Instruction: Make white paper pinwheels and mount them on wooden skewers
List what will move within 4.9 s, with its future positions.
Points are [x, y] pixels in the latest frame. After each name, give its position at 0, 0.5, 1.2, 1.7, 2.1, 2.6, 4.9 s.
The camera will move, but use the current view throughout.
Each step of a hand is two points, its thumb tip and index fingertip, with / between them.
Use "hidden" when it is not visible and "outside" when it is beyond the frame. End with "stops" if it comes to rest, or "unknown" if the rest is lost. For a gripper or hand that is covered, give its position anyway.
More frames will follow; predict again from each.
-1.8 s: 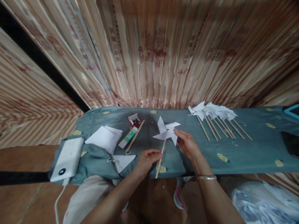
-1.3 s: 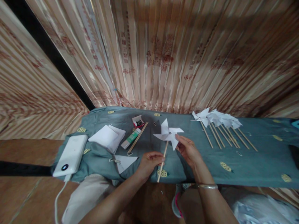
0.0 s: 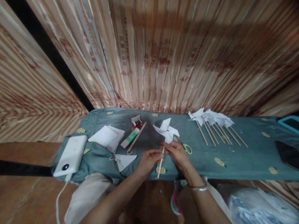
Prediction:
white paper pinwheel on a wooden skewer: [166, 134] [170, 135] [179, 122] [186, 119] [190, 118] [191, 116] [190, 119]
left hand: [166, 154]/[163, 154] [166, 154]/[165, 154] [168, 156]/[166, 156] [169, 156]/[167, 157] [169, 155]/[167, 156] [168, 153]/[165, 154] [172, 162]/[168, 171]
right hand: [163, 143]/[162, 146] [163, 148]/[163, 152] [180, 135]/[181, 140] unknown

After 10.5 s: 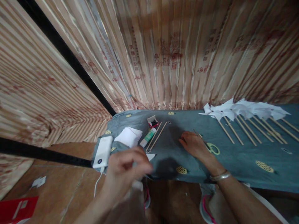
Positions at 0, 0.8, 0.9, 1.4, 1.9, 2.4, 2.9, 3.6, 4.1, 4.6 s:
white square paper sheet: [127, 137] [131, 137] [130, 137] [131, 137] [131, 137] [131, 137] [127, 133] [192, 168] [181, 153] [183, 153]
left hand: [147, 159]/[145, 167] [131, 138]/[124, 131] [130, 136]/[124, 132] [128, 131]/[127, 133] [127, 130]/[126, 131] [129, 128]/[125, 131] [123, 126]/[123, 129] [184, 154]/[185, 160] [176, 148]/[175, 141] [176, 152]/[171, 136]
right hand: [181, 140]/[182, 141] [181, 140]/[183, 141] [181, 140]/[183, 141] [181, 140]/[182, 141] [181, 140]/[182, 141] [181, 139]/[182, 140] [181, 139]/[183, 140] [186, 132]/[185, 135] [186, 147]/[185, 146] [190, 151]/[189, 149]

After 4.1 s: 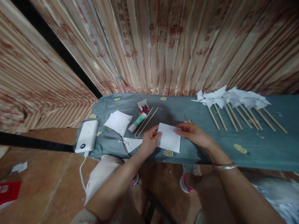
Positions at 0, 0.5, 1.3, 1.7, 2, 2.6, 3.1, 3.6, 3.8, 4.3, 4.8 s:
white square paper sheet: [169, 138] [171, 138] [174, 142] [174, 141] [174, 141] [173, 139] [172, 137] [172, 136] [172, 137] [174, 138] [175, 138]
left hand: [164, 133]/[164, 126] [164, 137]/[161, 122] [169, 155]/[173, 147] [171, 154]/[173, 146] [170, 153]/[172, 146] [170, 149]/[171, 145] [170, 146]/[172, 145] [170, 146]/[173, 147] [170, 149]/[173, 148] stops
right hand: [174, 132]/[173, 131] [178, 135]/[177, 134] [184, 139]/[184, 135] [187, 136]/[186, 134] [187, 134]/[185, 133] [186, 143]/[175, 139] [186, 144]/[176, 137] [179, 151]/[176, 144] [180, 151]/[176, 147] [179, 151]/[177, 152] [181, 151]/[180, 153]

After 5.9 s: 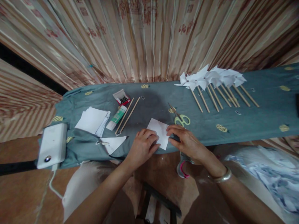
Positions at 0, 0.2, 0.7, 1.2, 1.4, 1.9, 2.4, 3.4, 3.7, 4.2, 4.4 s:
left hand: [159, 145]/[158, 141] [159, 145]/[158, 141] [160, 146]/[158, 141] [152, 136]/[153, 126] [152, 136]/[154, 130] [153, 141]/[153, 132] [155, 146]/[154, 137] [158, 143]/[154, 135] [156, 144]/[154, 137] [149, 137]/[153, 135] [154, 140]/[157, 138]
right hand: [171, 138]/[167, 137] [172, 133]/[168, 133] [168, 144]/[166, 133] [172, 125]/[170, 121] [168, 125]/[167, 121] [165, 122]/[163, 120] [163, 121]/[160, 121] [167, 121]/[163, 121] [168, 124]/[164, 122] [164, 139]/[159, 140] [169, 140]/[164, 140]

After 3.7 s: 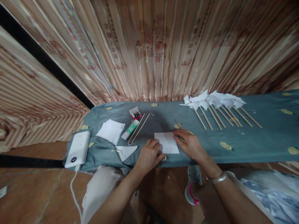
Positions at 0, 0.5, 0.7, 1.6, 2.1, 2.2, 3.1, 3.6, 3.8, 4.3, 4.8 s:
left hand: [164, 155]/[162, 148] [157, 148]/[162, 147] [163, 151]/[165, 150] [168, 162]/[172, 153] [167, 165]/[170, 152] [167, 165]/[170, 151] [162, 165]/[167, 153] [154, 168]/[159, 155] [154, 168]/[159, 155] [154, 169]/[160, 155] [166, 152]/[174, 142]
right hand: [175, 137]/[171, 135] [172, 150]/[167, 151] [176, 152]/[171, 152] [172, 142]/[172, 144] [172, 141]/[173, 145] [172, 141]/[173, 145] [177, 145]/[175, 143] [182, 147]/[175, 144] [184, 147]/[175, 143] [172, 145]/[171, 143] [174, 150]/[170, 150]

